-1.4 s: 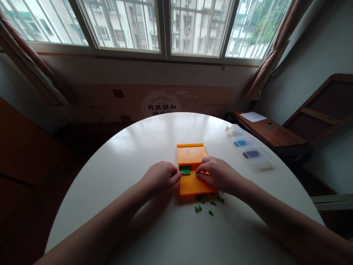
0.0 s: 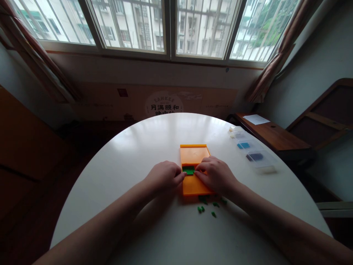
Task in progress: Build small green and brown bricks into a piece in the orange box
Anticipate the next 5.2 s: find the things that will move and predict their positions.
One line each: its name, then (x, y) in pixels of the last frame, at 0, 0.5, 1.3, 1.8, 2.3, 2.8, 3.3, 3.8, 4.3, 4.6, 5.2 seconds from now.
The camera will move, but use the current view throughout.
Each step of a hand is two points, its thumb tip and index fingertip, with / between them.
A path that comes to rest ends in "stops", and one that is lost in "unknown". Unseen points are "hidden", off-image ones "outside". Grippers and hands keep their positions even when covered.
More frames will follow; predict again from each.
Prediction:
small green brick: hidden hidden (202, 178) (195, 174) (195, 174) hidden hidden hidden hidden hidden hidden
right hand: (197, 171)/(197, 173) (197, 171)/(197, 172) (205, 177)/(204, 180) (198, 174)/(198, 176) (196, 174)/(197, 175) (199, 170)/(200, 172) (239, 196)/(230, 198) (243, 208)/(230, 204) (239, 193)/(239, 199) (242, 189)/(237, 193) (241, 192)/(229, 193)

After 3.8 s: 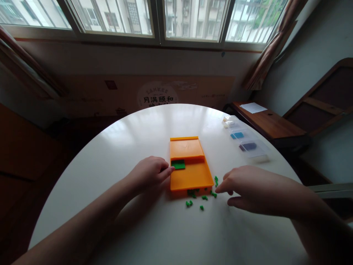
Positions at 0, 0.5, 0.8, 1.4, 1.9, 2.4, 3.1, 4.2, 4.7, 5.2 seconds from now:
small green brick: (217, 184) (217, 184) (217, 184) (217, 184) (217, 184) (217, 184) (221, 188) (214, 186) (203, 180) (193, 174)
right hand: (231, 201)/(218, 198) (228, 186)/(228, 192) (231, 182)/(226, 186) (230, 185)/(218, 186) (231, 185)/(224, 188) (223, 176)/(219, 178) (230, 187)/(223, 189) (224, 183)/(218, 186) (218, 175)/(214, 179) (194, 167)/(194, 173)

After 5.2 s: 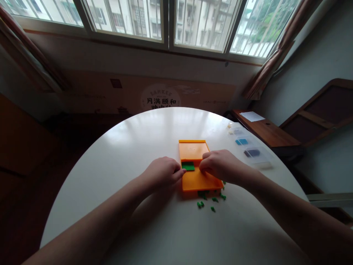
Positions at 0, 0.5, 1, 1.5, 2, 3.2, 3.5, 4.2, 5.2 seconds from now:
small green brick: (209, 174) (201, 169) (197, 166) (194, 166) (193, 166) hidden hidden hidden hidden
right hand: (205, 168)/(204, 174) (204, 167)/(203, 169) (202, 164)/(199, 165) (199, 165)/(199, 168) (198, 165)/(197, 167) (206, 164)/(203, 165) (215, 193)/(219, 204) (225, 188)/(223, 198) (239, 197)/(226, 197)

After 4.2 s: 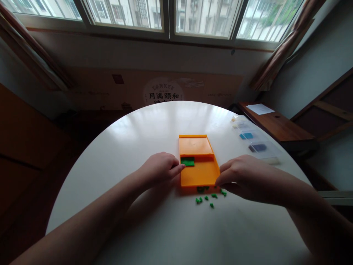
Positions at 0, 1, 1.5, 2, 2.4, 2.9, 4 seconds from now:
right hand: (224, 185)/(223, 195) (240, 195)/(226, 194) (239, 196)/(230, 200) (226, 202)/(208, 198) (224, 196)/(220, 206) (222, 197)/(221, 209) (218, 196)/(222, 205)

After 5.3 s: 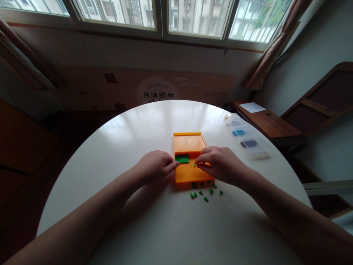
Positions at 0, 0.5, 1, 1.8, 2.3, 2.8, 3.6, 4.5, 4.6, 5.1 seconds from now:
small green brick: (195, 166) (194, 164) (190, 160) (190, 159) (189, 158) (188, 158) hidden hidden hidden hidden
right hand: (200, 166)/(197, 166) (198, 165)/(197, 167) (194, 159)/(192, 161) (193, 157)/(194, 159) (191, 157)/(192, 160) (191, 157)/(191, 159) (216, 167)/(210, 169) (219, 190)/(215, 198) (218, 189)/(215, 198) (213, 190)/(216, 197)

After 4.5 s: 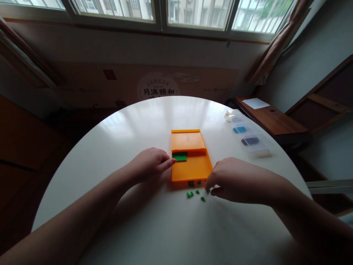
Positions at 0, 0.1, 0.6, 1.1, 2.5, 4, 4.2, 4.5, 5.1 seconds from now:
small green brick: (208, 191) (208, 192) hidden hidden (190, 156) (188, 153) stops
right hand: (216, 190)/(212, 198) (215, 188)/(212, 197) (210, 190)/(212, 197) (197, 162)/(199, 169) (195, 156)/(190, 157) (192, 154)/(191, 156) (197, 151)/(194, 151) (217, 170)/(216, 178) (232, 184)/(231, 191)

